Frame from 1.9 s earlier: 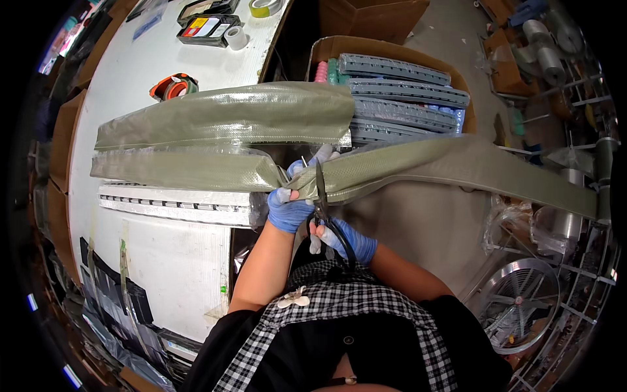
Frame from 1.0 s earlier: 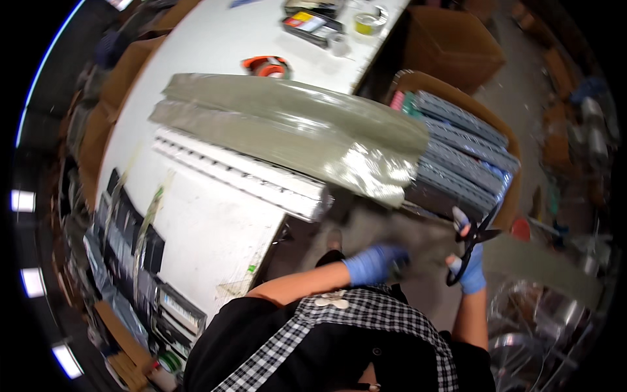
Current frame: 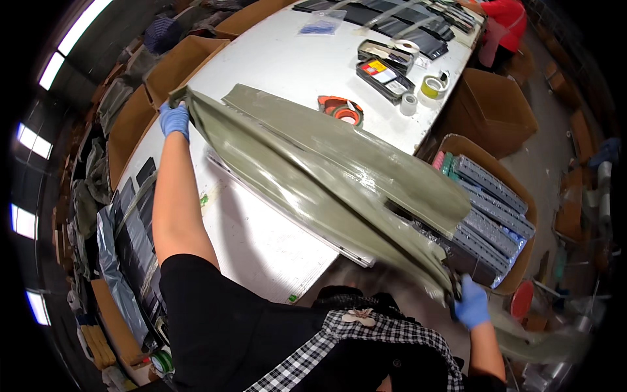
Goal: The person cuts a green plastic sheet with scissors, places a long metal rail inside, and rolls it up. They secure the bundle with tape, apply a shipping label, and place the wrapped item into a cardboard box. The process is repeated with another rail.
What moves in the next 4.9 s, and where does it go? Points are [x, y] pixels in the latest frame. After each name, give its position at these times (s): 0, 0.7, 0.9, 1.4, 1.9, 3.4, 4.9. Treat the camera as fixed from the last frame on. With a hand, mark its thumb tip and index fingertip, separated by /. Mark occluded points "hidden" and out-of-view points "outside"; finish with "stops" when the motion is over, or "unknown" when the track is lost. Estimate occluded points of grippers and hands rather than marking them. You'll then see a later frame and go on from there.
black scissors: [455, 288] [397, 219] [398, 225] [410, 220] [420, 212] [421, 274] [437, 271]
green plastic sleeve: [309, 191] [320, 187] [329, 189] [342, 189] [332, 187] [343, 181] [352, 181]
long green plastic tubing strip: [534, 345] [533, 324] [536, 328] [535, 323] [538, 346] [572, 339] [563, 323]
left hand: [185, 98]/[173, 97] [429, 263]/[432, 245] [424, 262]/[420, 242] [416, 265]/[398, 246] [440, 265]/[444, 245] [420, 246]/[417, 239] [413, 244]/[420, 235]
right hand: [450, 297]/[462, 286] [401, 236]/[409, 229] [395, 236]/[408, 228] [398, 238]/[408, 220] [407, 228]/[416, 212] [410, 281]/[409, 283] [430, 279]/[420, 296]

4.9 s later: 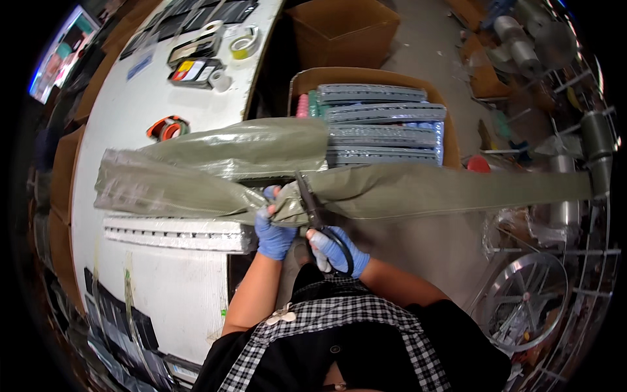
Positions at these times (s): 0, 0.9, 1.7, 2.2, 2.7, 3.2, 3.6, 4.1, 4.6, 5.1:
black scissors: [315, 218] [403, 231] [463, 224] [460, 204] [462, 192] [460, 177] [445, 178] [438, 192] [434, 193] [434, 203]
green plastic sleeve: [181, 191] [228, 165] [228, 165] [228, 165] [228, 165] [201, 186] [208, 189] [177, 180] [151, 153] [182, 172]
green plastic sleeve: [402, 189] [401, 230] [460, 225] [450, 199] [443, 180] [431, 157] [421, 167] [416, 178] [412, 179] [413, 189]
long green plastic tubing strip: [524, 189] [518, 185] [515, 161] [501, 150] [501, 149] [518, 169] [533, 190] [521, 187] [520, 187] [515, 188]
left hand: [269, 208]/[277, 193] [353, 199]/[351, 201] [380, 177]/[382, 163] [389, 112]/[385, 106] [385, 97]/[380, 93] [297, 175]/[273, 179] [318, 225]/[303, 198] [264, 189]/[259, 173] [171, 148]/[161, 127] [286, 169]/[283, 149]
right hand: [310, 230]/[317, 251] [405, 251]/[400, 234] [455, 228]/[450, 226] [452, 208]/[449, 205] [451, 196]/[448, 194] [448, 183]/[441, 174] [438, 191]/[431, 181] [427, 205]/[422, 196] [425, 207]/[420, 200] [424, 218]/[422, 212]

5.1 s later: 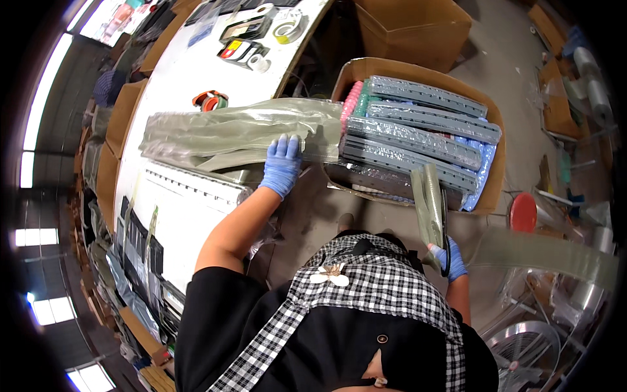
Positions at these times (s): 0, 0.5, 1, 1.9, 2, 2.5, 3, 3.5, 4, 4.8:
black scissors: [446, 233] [444, 250] [436, 229] [368, 257] [344, 243] [261, 150] [241, 154] [320, 255] [318, 214] [304, 221]
green plastic sleeve: [220, 137] [205, 135] [223, 139] stops
green plastic sleeve: [429, 211] [430, 222] [410, 196] [197, 202] [191, 195] [189, 165] [187, 169] [208, 160] [204, 160] [197, 159]
long green plastic tubing strip: [539, 253] [536, 252] [532, 246] [498, 285] [496, 285] [481, 283] [455, 280] [448, 256] [432, 245] [412, 241]
left hand: [299, 157]/[299, 139] [264, 108]/[262, 99] [357, 228]/[350, 192] [153, 175]/[160, 172] [143, 166]/[150, 160] [242, 201]/[259, 195] [274, 179]/[283, 171] [265, 162]/[281, 158] [269, 190]/[272, 184] [263, 205]/[265, 191]
right hand: [429, 245]/[432, 237] [427, 259]/[430, 252] [417, 244]/[418, 223] [365, 285]/[377, 264] [340, 268]/[349, 247] [255, 170]/[262, 159] [227, 173]/[242, 155] [307, 273]/[309, 261] [307, 221]/[306, 220] [293, 240]/[303, 237]

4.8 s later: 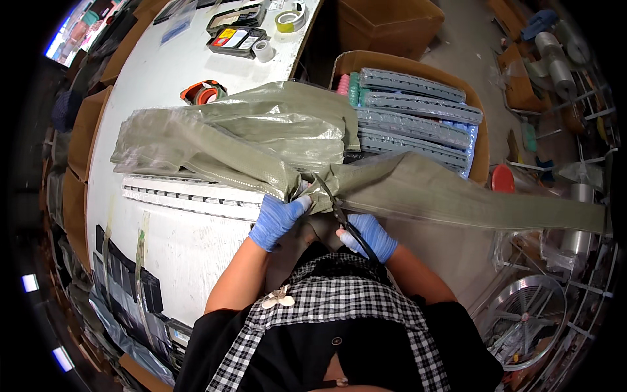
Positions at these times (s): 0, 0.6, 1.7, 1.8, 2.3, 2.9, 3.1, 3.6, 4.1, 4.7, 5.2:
black scissors: [340, 214] [363, 195] [249, 75] [243, 70] outside outside stops
green plastic sleeve: [265, 108] [265, 108] [265, 108] [265, 108] [265, 108] [265, 108] [249, 102] [202, 88] [213, 21] stops
green plastic sleeve: [250, 132] [250, 132] [250, 132] [250, 132] [250, 132] [250, 132] [250, 132] [250, 132] [250, 132] [156, 124] [150, 118]
green plastic sleeve: [211, 155] [221, 160] [201, 156] [201, 156] [201, 156] [201, 156] [189, 152] [182, 97] [203, 31] [226, 44] [226, 44]
long green plastic tubing strip: [470, 204] [538, 107] stops
white wrapped rail bundle: [194, 196] [194, 196] [196, 211] [194, 212] [182, 213] [190, 220] [186, 209] [186, 189] [174, 184] stops
left hand: [306, 200]/[304, 185] [265, 195]/[288, 194] [221, 213]/[198, 230] [220, 213]/[200, 230] [212, 221]/[192, 231] [221, 223]/[198, 238] [219, 211]/[194, 227] [215, 185]/[186, 210] [224, 150]/[227, 141] [185, 165]/[182, 164] [188, 152]/[184, 155]
right hand: [336, 236]/[344, 230] [348, 210]/[359, 208] [249, 81]/[259, 73] [244, 74]/[256, 69] [334, 1]/[337, 0] [260, 89]/[247, 65] [241, 145]/[229, 111] [199, 73]/[194, 58] [232, 5]/outside [215, 143]/[205, 114] [191, 150]/[193, 143]

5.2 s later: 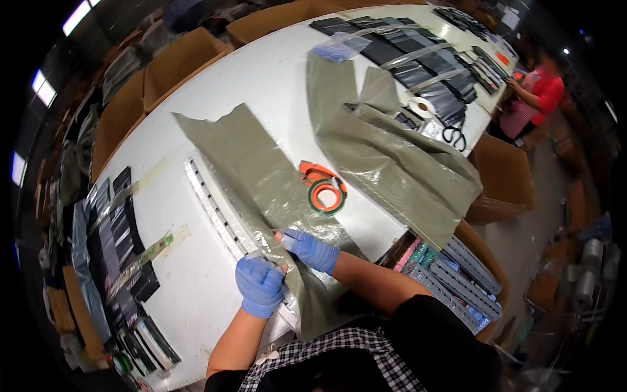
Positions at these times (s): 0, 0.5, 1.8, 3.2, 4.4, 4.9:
green plastic sleeve: [407, 147] [390, 152] [474, 260] [457, 240] stops
green plastic sleeve: hidden [301, 188] [327, 242] [279, 202] [151, 185] [182, 203]
green plastic sleeve: [269, 211] [266, 232] [455, 265] [454, 253] stops
green plastic sleeve: [387, 167] [358, 160] [464, 263] [455, 245] stops
white wrapped rail bundle: [233, 240] [233, 240] [233, 240] [227, 243] [226, 221] [226, 221]
orange tape dispenser: [323, 188] [323, 188] [323, 188] [348, 161] stops
left hand: [284, 266]/[281, 273] [256, 269]/[255, 273] [345, 300]/[352, 282] [266, 302]/[230, 281] [139, 204]/[156, 198] [146, 192]/[138, 188]
right hand: [281, 248]/[283, 229] [367, 166]/[367, 163] [442, 267]/[440, 263] [333, 203]/[344, 181] [164, 247]/[164, 219] [229, 285]/[215, 269]

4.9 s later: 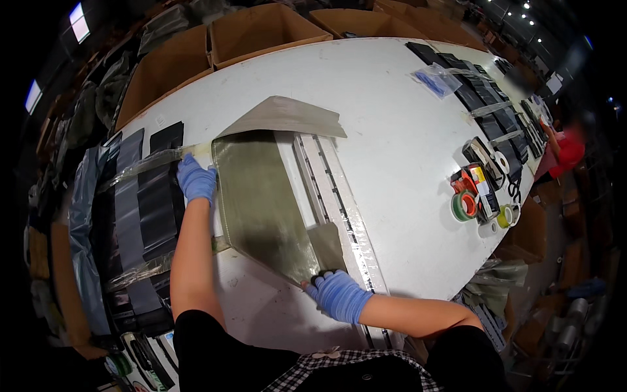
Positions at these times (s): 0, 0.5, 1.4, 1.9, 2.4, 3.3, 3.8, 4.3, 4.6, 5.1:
green plastic sleeve: [260, 191] [255, 194] [247, 184] [242, 228] [274, 211] [318, 274] [294, 230] [297, 228] [309, 229] [316, 237]
white wrapped rail bundle: [341, 230] [341, 230] [341, 230] [335, 248] [374, 251] hidden hidden hidden hidden [400, 358]
left hand: [203, 163]/[192, 155] [205, 114]/[209, 107] [277, 291]/[274, 276] [263, 318]/[234, 302] [345, 299]/[325, 269] [357, 355]/[354, 346] [356, 313]/[352, 309] [349, 307]/[346, 306] [356, 315]/[352, 309] [349, 317]/[349, 312]
right hand: [323, 302]/[304, 281] [314, 311]/[292, 293] [288, 295]/[309, 261] [314, 294]/[336, 246] [388, 273]/[386, 238] unknown

